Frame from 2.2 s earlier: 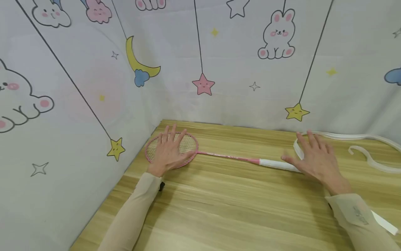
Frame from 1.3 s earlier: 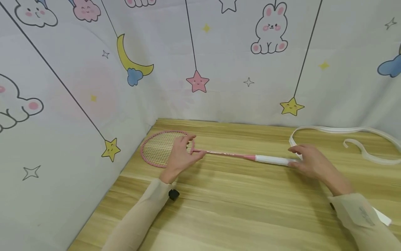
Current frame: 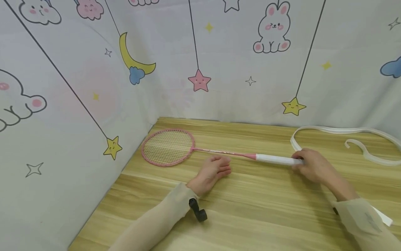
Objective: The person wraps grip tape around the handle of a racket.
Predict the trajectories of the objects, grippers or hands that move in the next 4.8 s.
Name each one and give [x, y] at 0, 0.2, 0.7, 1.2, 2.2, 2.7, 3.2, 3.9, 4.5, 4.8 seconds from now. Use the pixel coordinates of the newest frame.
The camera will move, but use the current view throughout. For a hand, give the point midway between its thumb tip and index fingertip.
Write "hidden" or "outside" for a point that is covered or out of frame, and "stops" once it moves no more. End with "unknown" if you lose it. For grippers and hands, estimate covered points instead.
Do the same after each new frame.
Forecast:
pink badminton racket: [217, 151] [217, 151] [213, 152] [198, 126] [191, 101] [190, 94] [191, 94] [189, 80] [193, 77] [194, 77]
left hand: [224, 157] [230, 159] [244, 156] [235, 140] [240, 133] [241, 136] [236, 127] [226, 124] stops
right hand: [286, 163] [288, 164] [286, 166] [280, 165] [269, 161] [262, 167] [267, 165] [330, 175] [360, 201] [350, 202]

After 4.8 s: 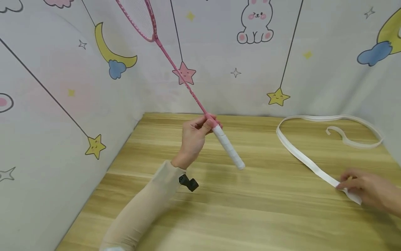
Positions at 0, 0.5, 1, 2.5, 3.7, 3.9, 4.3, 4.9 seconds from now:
pink badminton racket: [177, 70] [183, 73] [196, 76] [214, 85] [212, 86] [208, 87] [216, 86] [220, 86]
left hand: [212, 119] [214, 121] [216, 126] [224, 136] [227, 139] [228, 142] stops
right hand: [331, 187] [305, 183] [261, 159] [224, 148] [227, 148] stops

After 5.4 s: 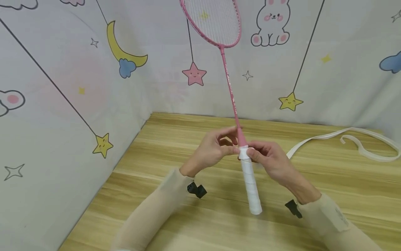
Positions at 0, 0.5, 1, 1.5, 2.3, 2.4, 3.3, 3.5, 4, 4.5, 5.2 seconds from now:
pink badminton racket: [229, 84] [253, 73] [254, 79] [253, 77] [238, 80] [237, 80] [225, 83] [226, 83] [231, 86] [231, 86] [213, 93]
white grip tape strip: [328, 135] [326, 135] [326, 137] [327, 137] [329, 137] [329, 138] [324, 140] [323, 139] [322, 140] [322, 141] [323, 143]
left hand: [238, 140] [242, 146] [239, 147] [240, 147] [240, 148] [240, 149] [237, 153] [237, 152] [236, 156] [237, 151] [236, 158]
right hand: [238, 148] [238, 144] [244, 149] [243, 147] [240, 151] [240, 151] [240, 153] [239, 153] [239, 156] [239, 157] [235, 158]

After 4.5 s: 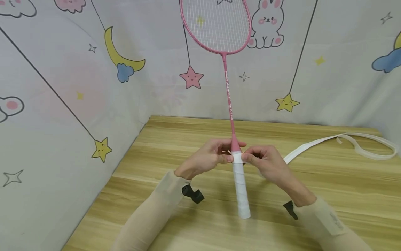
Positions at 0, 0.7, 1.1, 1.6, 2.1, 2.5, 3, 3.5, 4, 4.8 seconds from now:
pink badminton racket: [228, 89] [210, 95] [226, 89] [232, 91] [228, 89] [230, 86] [216, 90] [219, 92] [226, 91] [219, 89]
white grip tape strip: [318, 141] [319, 143] [318, 144] [318, 144] [319, 145] [319, 146] [318, 147] [317, 147] stops
left hand: [235, 152] [234, 160] [233, 150] [233, 151] [234, 146] [235, 144] [235, 144] [234, 145] [236, 146] [231, 145]

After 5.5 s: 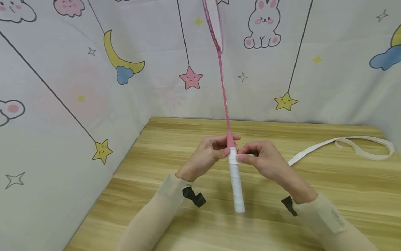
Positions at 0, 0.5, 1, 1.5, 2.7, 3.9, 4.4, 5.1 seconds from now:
pink badminton racket: [224, 88] [227, 82] [218, 89] [220, 85] [215, 87] [217, 85] [209, 82] [209, 81]
white grip tape strip: [313, 147] [310, 150] [316, 152] [317, 151] [317, 152] [321, 151] stops
left hand: [233, 145] [230, 143] [229, 142] [231, 142] [231, 142] [231, 139] [226, 136] [226, 134]

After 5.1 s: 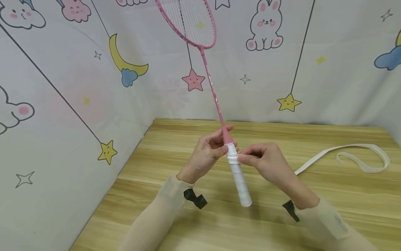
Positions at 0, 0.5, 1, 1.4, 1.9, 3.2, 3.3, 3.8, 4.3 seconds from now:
pink badminton racket: [211, 83] [219, 83] [222, 81] [214, 82] [215, 82] [223, 77] [223, 77] [224, 79] [226, 80]
left hand: [228, 135] [231, 136] [232, 136] [229, 134] [229, 136] [233, 140] stops

